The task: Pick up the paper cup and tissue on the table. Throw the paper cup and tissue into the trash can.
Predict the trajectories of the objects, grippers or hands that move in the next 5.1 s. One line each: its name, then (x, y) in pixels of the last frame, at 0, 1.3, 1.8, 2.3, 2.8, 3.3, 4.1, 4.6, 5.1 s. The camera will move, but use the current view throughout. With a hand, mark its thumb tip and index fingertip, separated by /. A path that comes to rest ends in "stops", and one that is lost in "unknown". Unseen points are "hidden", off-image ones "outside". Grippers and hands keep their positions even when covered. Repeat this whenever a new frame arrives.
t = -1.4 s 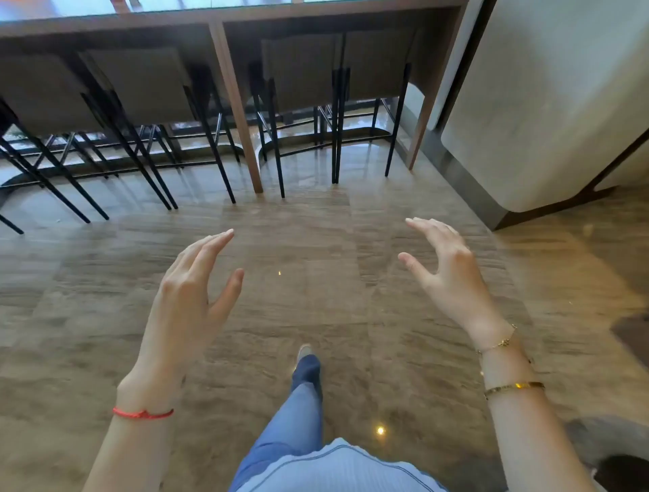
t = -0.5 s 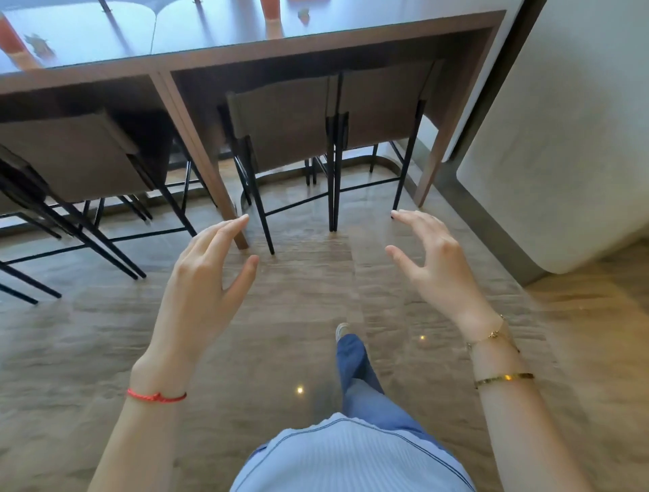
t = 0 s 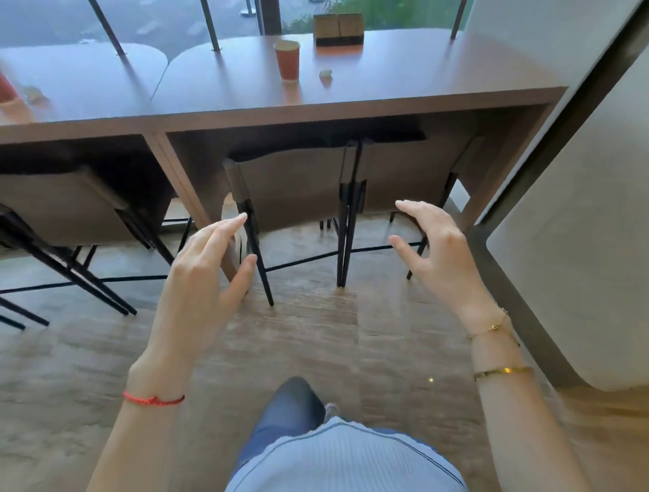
red paper cup: (288, 61) (288, 61) (276, 61) (206, 134) (84, 374) outside hidden hidden hidden
crumpled white tissue: (326, 76) (326, 76) (323, 69) (264, 96) (136, 247) outside hidden hidden hidden
left hand: (250, 257)/(239, 215) (299, 60)/(263, 26) (292, 59)/(262, 38) (235, 128)/(196, 117) (136, 340)/(53, 381) outside unknown
right hand: (393, 238)/(399, 204) (326, 66)/(325, 58) (322, 66)/(320, 64) (261, 92)/(266, 87) (136, 253)/(135, 239) outside unknown

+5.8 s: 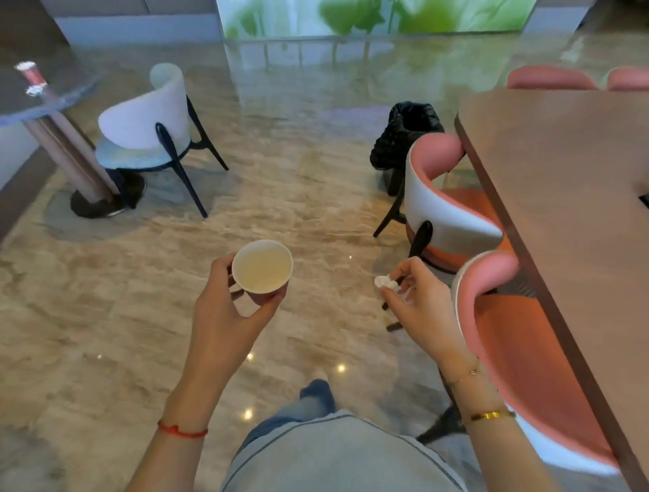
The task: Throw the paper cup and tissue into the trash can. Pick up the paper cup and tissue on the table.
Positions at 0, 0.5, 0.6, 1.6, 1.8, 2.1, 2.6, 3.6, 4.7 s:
red paper cup: (263, 271) (292, 118) (298, 101) (347, 6) (367, 2) (397, 13) (419, 54) hidden hidden
crumpled white tissue: (386, 283) (366, 149) (367, 132) (388, 37) (399, 31) (419, 39) (434, 65) hidden hidden
left hand: (285, 295)/(249, 256) (303, 135)/(286, 108) (310, 116)/(293, 93) (351, 17)/(346, 1) (368, 12)/outside (397, 22)/(398, 8) (419, 57)/(419, 52) (420, 17)/(425, 17) (401, 34)/(410, 35)
right hand: (380, 288)/(393, 278) (362, 151)/(371, 144) (363, 135)/(371, 129) (385, 40)/(389, 35) (397, 33)/(400, 29) (418, 40)/(421, 38) (433, 65)/(436, 65) (446, 34)/(456, 32) (368, 52)/(375, 54)

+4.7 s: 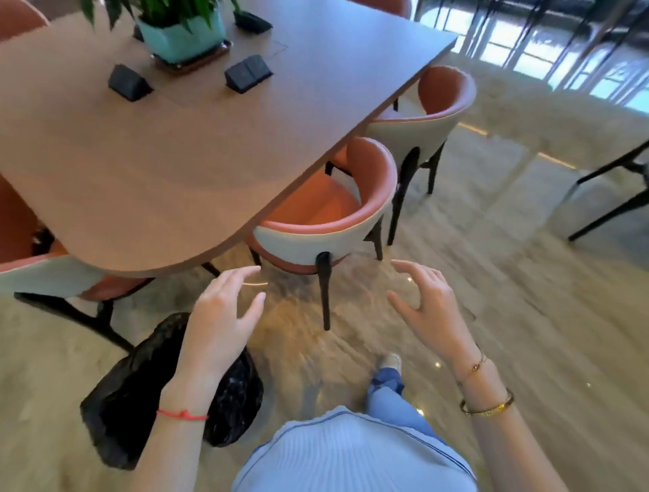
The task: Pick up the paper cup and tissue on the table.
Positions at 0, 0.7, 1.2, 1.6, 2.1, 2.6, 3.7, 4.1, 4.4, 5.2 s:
left hand: (261, 296)/(259, 270) (504, 160)/(511, 141) (587, 63)/(595, 51) (607, 38)/(613, 29) outside outside outside outside outside outside
right hand: (386, 296)/(391, 265) (610, 202)/(624, 185) outside outside outside outside outside outside outside outside

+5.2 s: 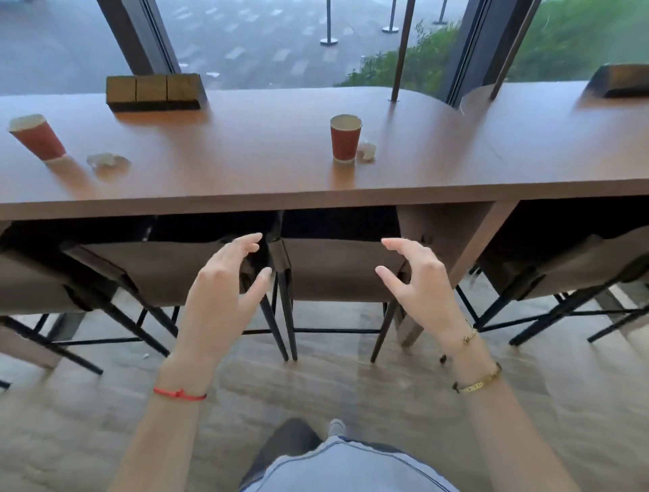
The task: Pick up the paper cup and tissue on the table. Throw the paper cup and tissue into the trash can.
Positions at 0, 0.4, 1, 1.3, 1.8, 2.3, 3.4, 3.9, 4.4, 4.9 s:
red paper cup: (345, 138) (345, 138) (349, 139) (335, 139) (289, 219) (216, 400) hidden hidden hidden hidden
crumpled white tissue: (366, 151) (366, 151) (369, 148) (371, 145) (359, 191) (282, 292) hidden hidden hidden hidden
left hand: (265, 271)/(258, 237) (313, 160)/(298, 128) (355, 145)/(338, 105) (346, 142)/(325, 110) (316, 228)/(282, 199) (260, 391)/(189, 403) unknown
right hand: (379, 269)/(384, 242) (381, 164)/(386, 147) (366, 148)/(365, 146) (367, 145)/(369, 148) (357, 195)/(353, 191) (282, 300)/(270, 294) unknown

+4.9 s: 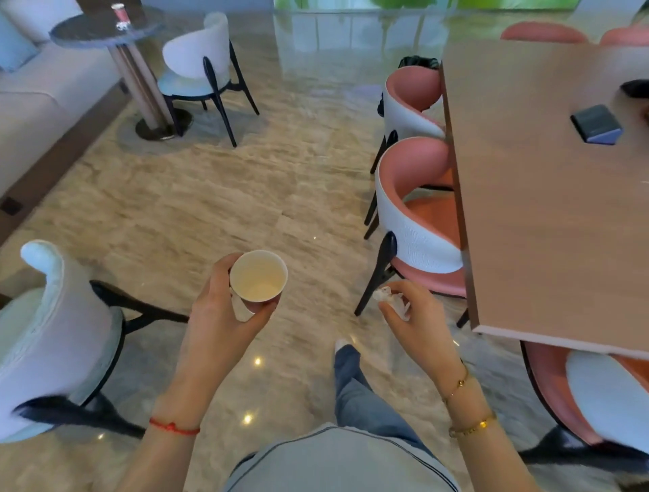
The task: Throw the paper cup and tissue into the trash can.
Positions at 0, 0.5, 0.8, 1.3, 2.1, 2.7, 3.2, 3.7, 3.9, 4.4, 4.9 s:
red paper cup: (259, 280) (299, 123) (293, 88) (302, 17) outside outside outside (424, 15) (421, 19) (421, 19) hidden
crumpled white tissue: (388, 297) (386, 138) (364, 105) (353, 42) outside outside (432, 4) (428, 18) hidden hidden hidden
left hand: (277, 307)/(244, 259) (313, 136)/(293, 104) (304, 96)/(286, 70) (310, 24)/(300, 5) outside outside outside (425, 9)/(431, 5) outside outside outside
right hand: (379, 304)/(380, 293) (381, 141)/(384, 136) (361, 107)/(361, 104) (349, 45)/(351, 41) outside outside (431, 3)/(433, 3) (437, 13)/(442, 17) (441, 0)/(447, 3) outside outside

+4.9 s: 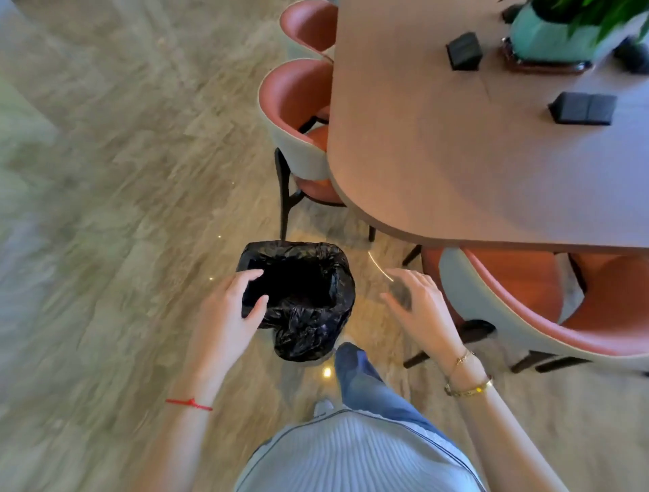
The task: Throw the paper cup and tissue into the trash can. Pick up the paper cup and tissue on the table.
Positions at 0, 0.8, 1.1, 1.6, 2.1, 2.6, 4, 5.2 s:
left hand: (266, 298)/(264, 273) outside outside outside outside outside outside outside
right hand: (382, 294)/(385, 272) outside outside outside outside outside outside outside

